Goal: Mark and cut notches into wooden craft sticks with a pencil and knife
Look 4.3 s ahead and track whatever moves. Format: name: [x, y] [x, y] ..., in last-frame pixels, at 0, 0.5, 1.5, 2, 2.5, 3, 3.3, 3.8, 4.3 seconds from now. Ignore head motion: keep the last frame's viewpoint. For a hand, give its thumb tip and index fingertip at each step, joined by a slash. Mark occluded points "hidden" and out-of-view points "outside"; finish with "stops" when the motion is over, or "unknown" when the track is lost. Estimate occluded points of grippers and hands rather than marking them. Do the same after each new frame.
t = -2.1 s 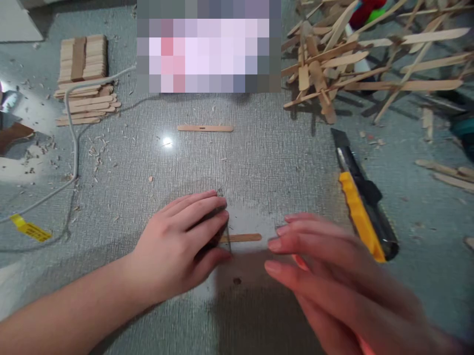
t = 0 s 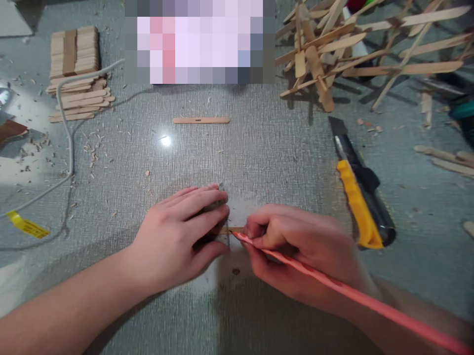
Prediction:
pink pencil: [341, 289] [336, 285] [335, 285] [334, 285] [331, 284] [338, 286] [344, 285] stops

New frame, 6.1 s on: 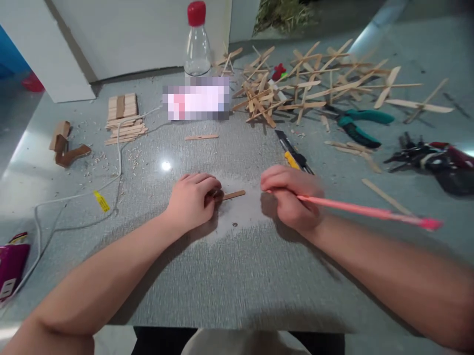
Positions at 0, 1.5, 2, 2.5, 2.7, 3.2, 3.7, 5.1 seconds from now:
pink pencil: [355, 209] [224, 160] stops
wooden craft stick: [227, 197] [233, 192] [229, 179] [227, 187] [226, 191] [228, 188] [226, 190] [232, 199]
yellow and black utility knife: [293, 158] [293, 163] [295, 172] [299, 185] [332, 155] [326, 158] [307, 178] [295, 179]
right hand: [269, 186]/[260, 197] [281, 162]/[293, 148] unknown

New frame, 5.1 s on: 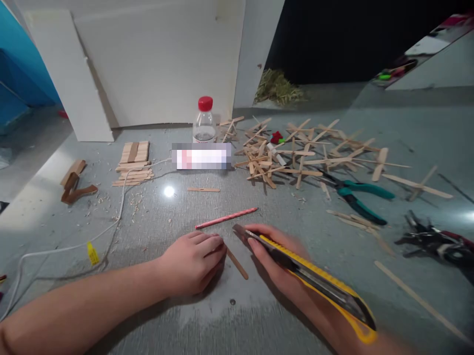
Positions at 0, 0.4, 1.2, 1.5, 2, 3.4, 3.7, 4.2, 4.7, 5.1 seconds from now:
wooden craft stick: [233, 258] [237, 261] [244, 267] stops
yellow and black utility knife: [300, 271] [288, 286] [270, 278] [271, 278] [270, 278] [267, 287] [267, 289] [268, 290] [268, 282] [266, 283]
left hand: [222, 263]/[228, 253] [222, 263]/[228, 253] [221, 265]/[231, 252] [223, 265]/[232, 251] [223, 267]/[231, 253] [226, 275]/[231, 255] [223, 270]/[231, 255] [226, 272]/[229, 258] stops
right hand: [250, 239]/[245, 233] [254, 263]/[242, 259] [254, 268]/[239, 259] [254, 268]/[240, 260] [253, 268]/[238, 259] [252, 273]/[239, 269] [250, 272]/[239, 270] [252, 274]/[239, 273] [255, 270]/[238, 263] [251, 270]/[236, 265]

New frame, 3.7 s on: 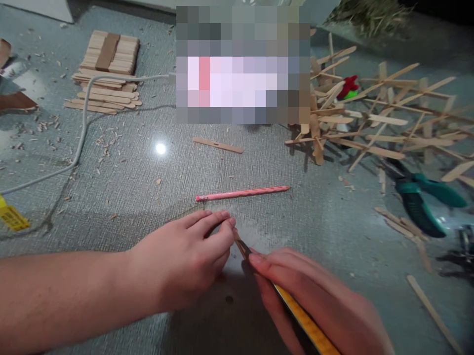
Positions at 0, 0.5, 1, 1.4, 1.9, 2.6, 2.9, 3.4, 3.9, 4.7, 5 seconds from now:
yellow and black utility knife: [298, 314] [300, 316] [306, 308] [300, 308] [300, 313] [303, 316] [305, 316] [310, 307] [306, 305] [298, 317] [307, 315]
left hand: [221, 259]/[232, 239] [224, 262]/[229, 242] [226, 260]/[229, 244] [228, 264]/[230, 243] [230, 285]/[232, 243] [229, 292]/[228, 243] [225, 292]/[225, 247] [229, 293]/[224, 247] [227, 293]/[222, 250] [231, 293]/[225, 248] [226, 297]/[222, 249]
right hand: [264, 273]/[251, 272] [268, 277]/[252, 276] [274, 273]/[255, 264] [267, 271]/[250, 266] [263, 274]/[249, 272] [272, 279]/[254, 277] [276, 279]/[257, 275] [272, 268]/[254, 261] [268, 271]/[249, 263] [267, 278]/[249, 276] [277, 278]/[258, 271]

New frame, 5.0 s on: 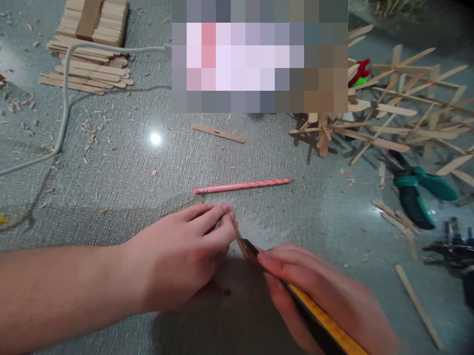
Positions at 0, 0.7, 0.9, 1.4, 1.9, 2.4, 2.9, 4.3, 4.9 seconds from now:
yellow and black utility knife: [310, 312] [317, 302] [316, 302] [314, 302] [306, 307] [308, 310] [313, 311] [304, 307] [308, 310]
right hand: [277, 273]/[259, 267] [274, 262]/[255, 253] [274, 264]/[256, 253] [269, 263]/[253, 254] [263, 264]/[251, 259] [266, 271]/[253, 261] [275, 274]/[259, 264] [265, 268]/[250, 261] [270, 275]/[256, 266]

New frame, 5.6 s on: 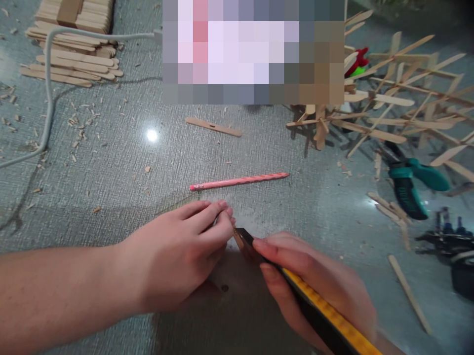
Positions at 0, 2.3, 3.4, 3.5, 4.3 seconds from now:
wooden craft stick: [237, 236] [238, 212] [238, 226] stops
yellow and black utility knife: [311, 299] [372, 291] [340, 303] [339, 304] [313, 307]
left hand: [219, 289]/[217, 239] [228, 276]/[230, 237] [220, 301]/[238, 237] [221, 301]/[238, 237] [218, 289]/[230, 234]
right hand: [266, 262]/[249, 251] [296, 251]/[292, 235] [278, 258]/[267, 250] [277, 258]/[267, 251] [267, 259]/[257, 260]

